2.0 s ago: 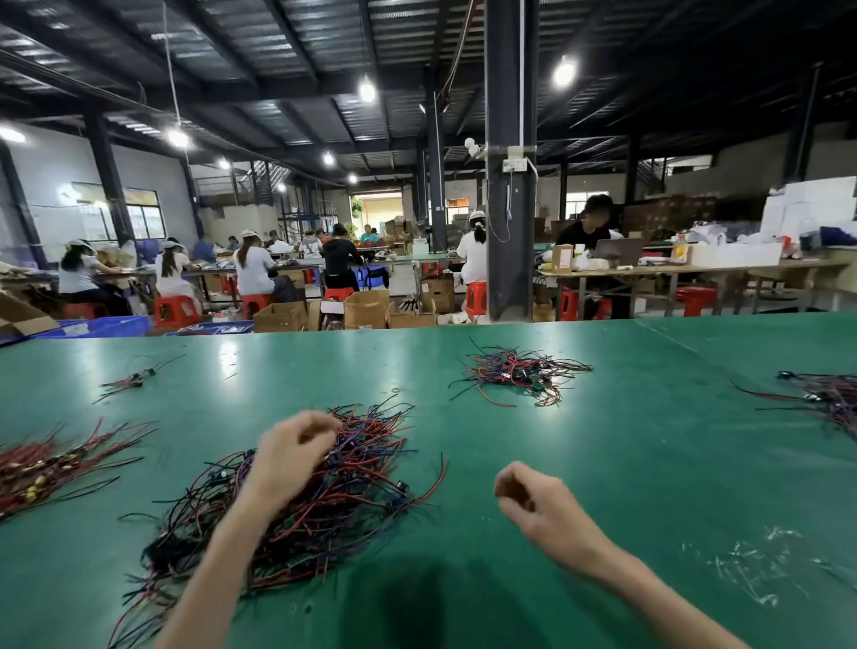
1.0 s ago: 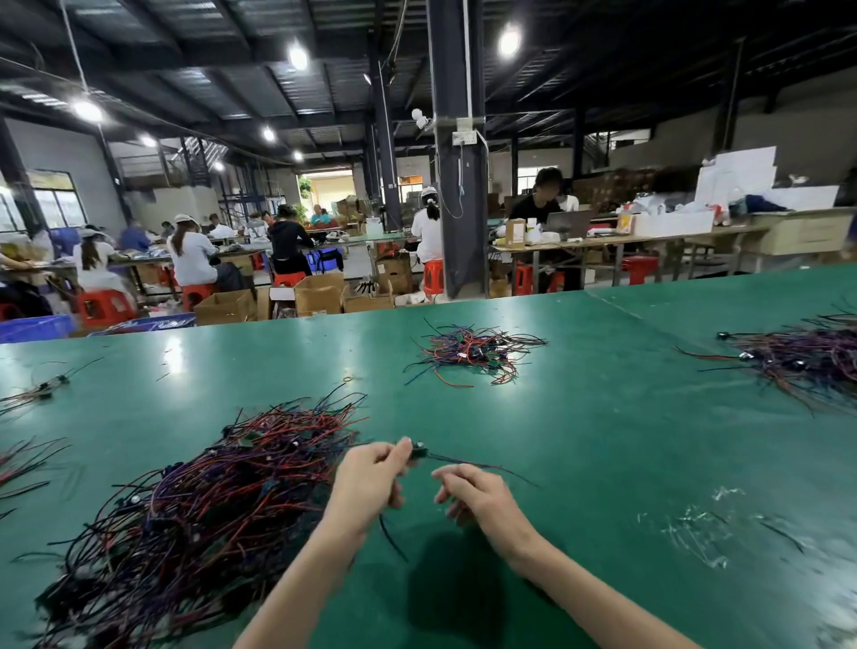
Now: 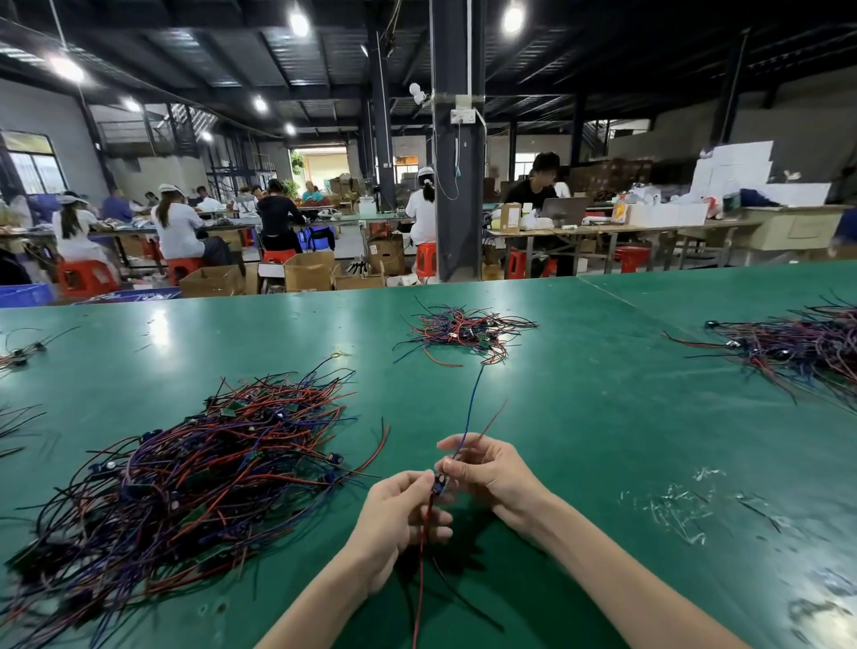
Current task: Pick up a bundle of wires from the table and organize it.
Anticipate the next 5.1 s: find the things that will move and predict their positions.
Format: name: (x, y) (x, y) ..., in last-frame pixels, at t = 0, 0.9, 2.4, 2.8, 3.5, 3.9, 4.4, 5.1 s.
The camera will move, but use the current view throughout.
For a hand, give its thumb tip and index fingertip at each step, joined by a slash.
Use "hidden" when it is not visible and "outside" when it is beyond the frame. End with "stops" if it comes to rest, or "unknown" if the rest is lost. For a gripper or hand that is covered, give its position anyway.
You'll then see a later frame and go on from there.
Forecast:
small circuit module with red, blue and black wires: (439, 483) (439, 509) (444, 524) (444, 524) (455, 533) (453, 532) (409, 473) (418, 466)
left hand: (434, 475)/(444, 487) (442, 491)/(448, 504) (454, 507)/(446, 516) (454, 508)/(448, 519) (465, 515)/(458, 527) (466, 514)/(458, 525) (407, 455)/(410, 461) (416, 466)/(417, 460)
right hand: (440, 468)/(439, 452) (428, 472)/(432, 465) (487, 424)/(498, 434) (490, 428)/(495, 434) (484, 425)/(494, 443) (490, 431)/(501, 438) (430, 455)/(420, 478) (408, 479)/(419, 505)

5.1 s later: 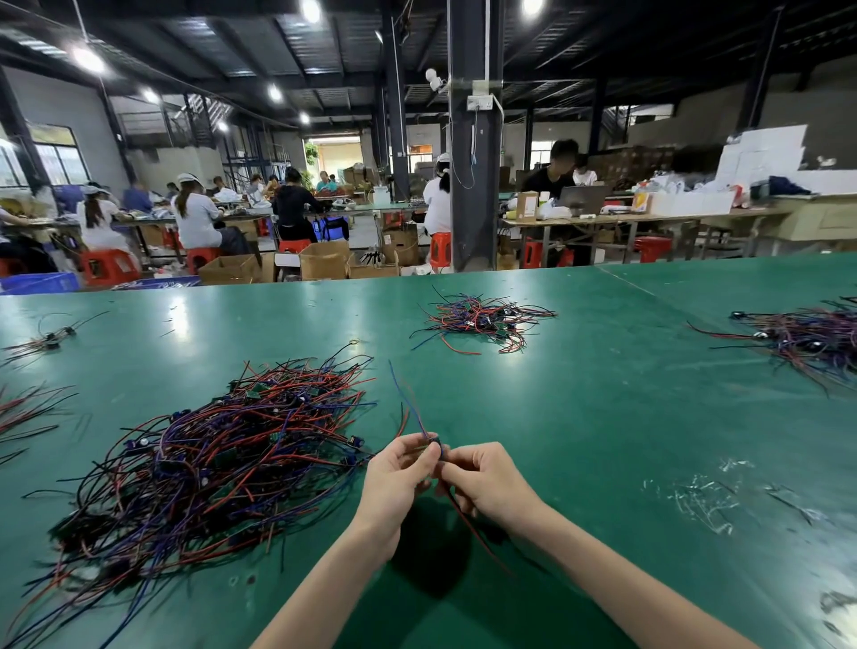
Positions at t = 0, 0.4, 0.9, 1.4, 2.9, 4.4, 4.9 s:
small circuit module with red, blue and black wires: (439, 450) (433, 443) (427, 444) (419, 443) (401, 427) (375, 420) (387, 425)
left hand: (437, 450)/(439, 443) (438, 453)/(435, 442) (433, 455)/(429, 442) (429, 462)/(418, 440) (411, 441)/(397, 424) (386, 429)/(371, 422) (399, 436)/(388, 427)
right hand: (430, 462)/(441, 487) (436, 461)/(444, 491) (441, 472)/(441, 484) (438, 486)/(440, 498) (455, 502)/(457, 514) (460, 529)/(450, 529) (472, 543)/(462, 541)

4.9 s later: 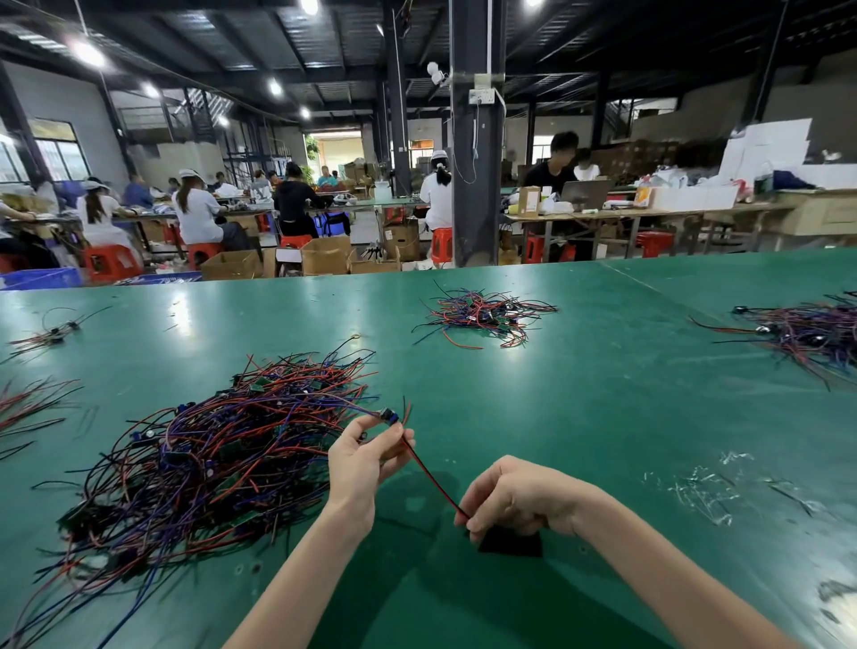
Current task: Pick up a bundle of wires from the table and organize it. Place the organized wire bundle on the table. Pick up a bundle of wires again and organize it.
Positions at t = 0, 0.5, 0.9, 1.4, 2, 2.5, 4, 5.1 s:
small circuit module with red, blue and black wires: (390, 418) (434, 437) (423, 430) (441, 403) (576, 411) (584, 410) stops
left hand: (401, 428)/(391, 420) (444, 451)/(435, 440) (435, 442)/(426, 433) (442, 447)/(438, 419) (439, 458)/(442, 435) (435, 459)/(442, 442) (226, 359)/(228, 359) (254, 326)/(248, 315)
right hand: (474, 534)/(464, 532) (452, 464)/(448, 501) (439, 488)/(443, 511) (465, 454)/(466, 468) (590, 445)/(582, 447) (589, 434)/(598, 423) (545, 439)/(547, 430) (543, 442)/(540, 429)

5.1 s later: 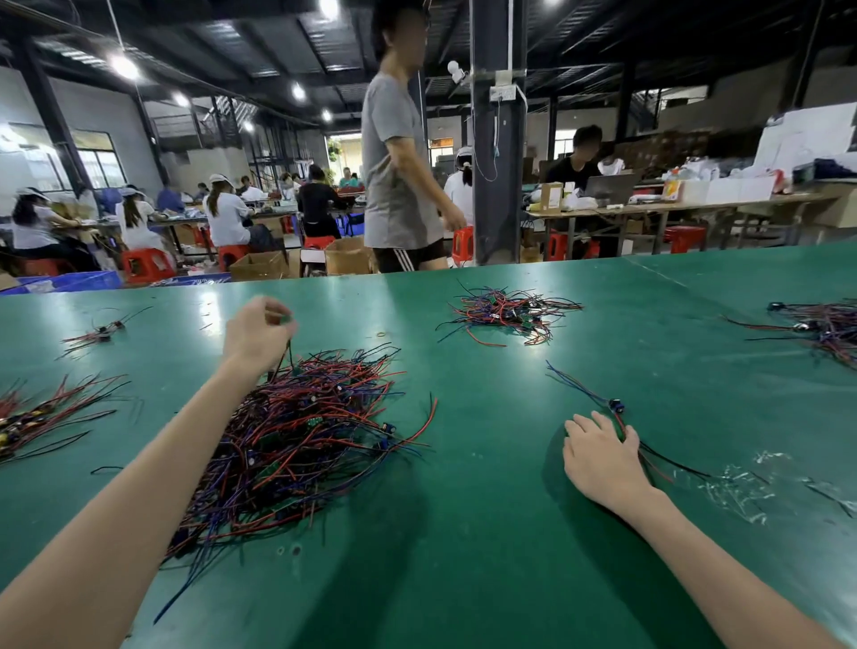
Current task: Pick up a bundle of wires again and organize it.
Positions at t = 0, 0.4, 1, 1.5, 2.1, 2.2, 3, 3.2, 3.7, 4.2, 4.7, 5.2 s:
small circuit module with red, blue and black wires: (285, 328) (394, 314) (492, 452) (494, 455) (489, 451) (494, 453) (488, 454) (479, 457) (488, 479) (491, 488) (484, 481) (481, 483)
left hand: (290, 324)/(284, 313) (405, 318)/(409, 298) (501, 456)/(503, 415) (494, 462)/(480, 431) (499, 458)/(498, 455) (503, 462)/(499, 457) (484, 455)/(490, 453) (481, 442)/(485, 454) (499, 463)/(498, 470) (503, 471)/(502, 480) (496, 465)/(496, 473) (494, 467)/(496, 475)
right hand: (569, 438)/(566, 425) (535, 433)/(529, 413) (500, 441)/(494, 440) (493, 449)/(499, 451) (504, 434)/(506, 437) (505, 434)/(507, 438) (487, 436)/(490, 434) (481, 439)/(485, 436) (498, 431)/(505, 430) (538, 410)/(546, 412) (554, 395)/(556, 406) (559, 394)/(552, 404)

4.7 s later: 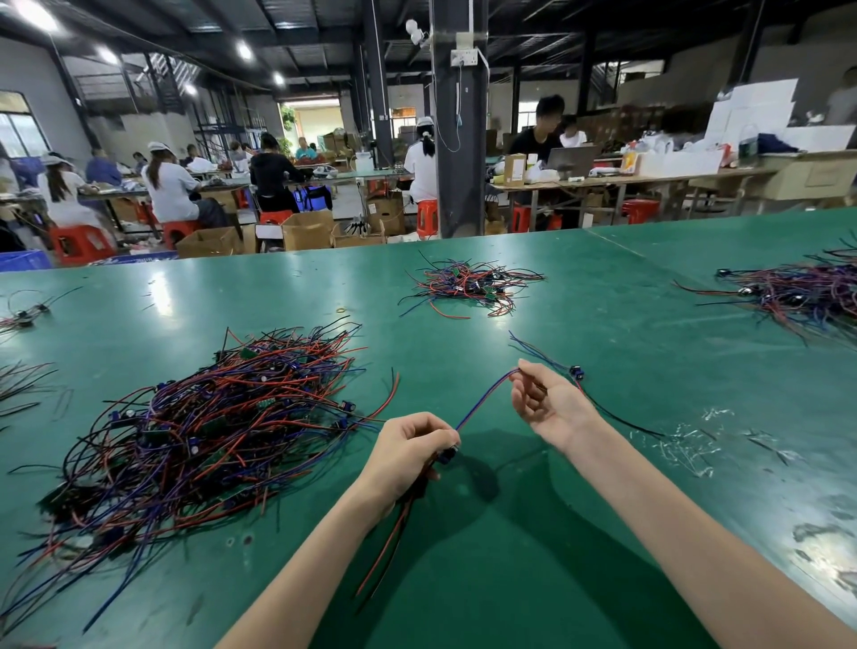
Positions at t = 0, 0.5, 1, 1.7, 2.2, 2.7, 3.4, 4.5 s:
small circuit module with red, blue and black wires: (446, 454) (443, 456) (447, 455) (462, 463) (458, 464) (443, 441) (440, 408) (430, 409)
left hand: (457, 437)/(457, 445) (456, 439)/(457, 447) (460, 439)/(462, 446) (474, 445)/(472, 452) (470, 447)/(467, 455) (449, 426)/(453, 432) (441, 417)/(441, 407) (445, 417)/(440, 421)
right hand: (515, 365)/(517, 375) (520, 363)/(514, 373) (513, 371)/(513, 375) (515, 376)/(514, 384) (518, 367)/(513, 381) (497, 369)/(495, 384) (436, 435)/(429, 441) (434, 436)/(425, 446)

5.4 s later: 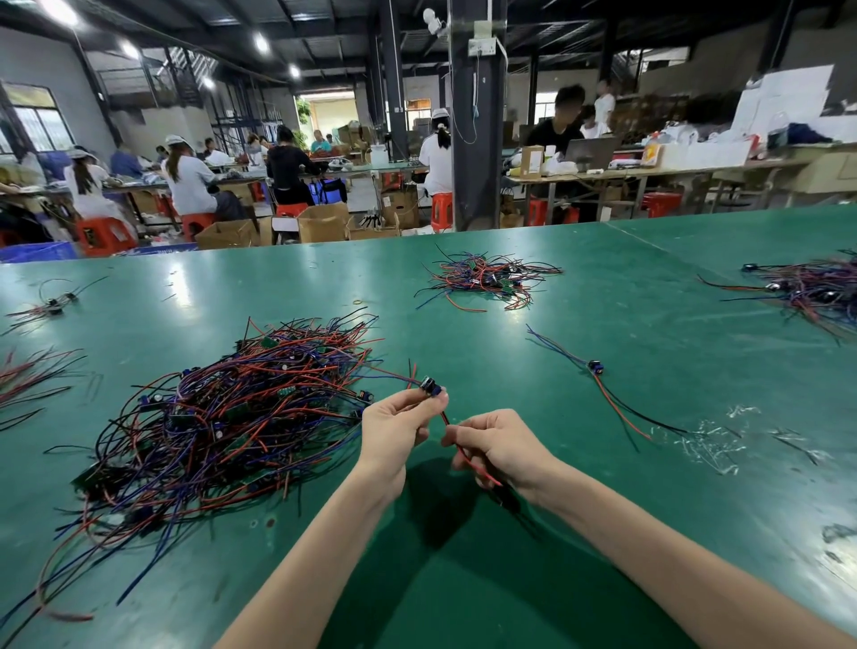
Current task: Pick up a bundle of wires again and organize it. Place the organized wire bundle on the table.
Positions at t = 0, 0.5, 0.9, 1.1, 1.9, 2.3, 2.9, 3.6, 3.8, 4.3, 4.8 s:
small circuit module with red, blue and black wires: (431, 387) (416, 377) (400, 370) (385, 367) (372, 365) (380, 364) (449, 399) (603, 361) (611, 369) stops
left hand: (447, 398)/(444, 396) (433, 386)/(426, 388) (417, 380)/(410, 380) (402, 374)/(390, 374) (391, 369)/(383, 370) (396, 367)/(392, 373) (462, 416)/(459, 416) (445, 398)/(459, 402) (443, 400)/(458, 404) (453, 427)/(460, 423) (264, 296)/(277, 289)
right hand: (445, 431)/(445, 449) (442, 436)/(444, 455) (438, 447)/(442, 460) (437, 454)/(435, 462) (437, 451)/(425, 471) (455, 443)/(445, 467) (443, 427)/(442, 443) (606, 386)/(607, 393) (617, 383)/(620, 379) (545, 418)/(529, 405) (534, 423)/(522, 417)

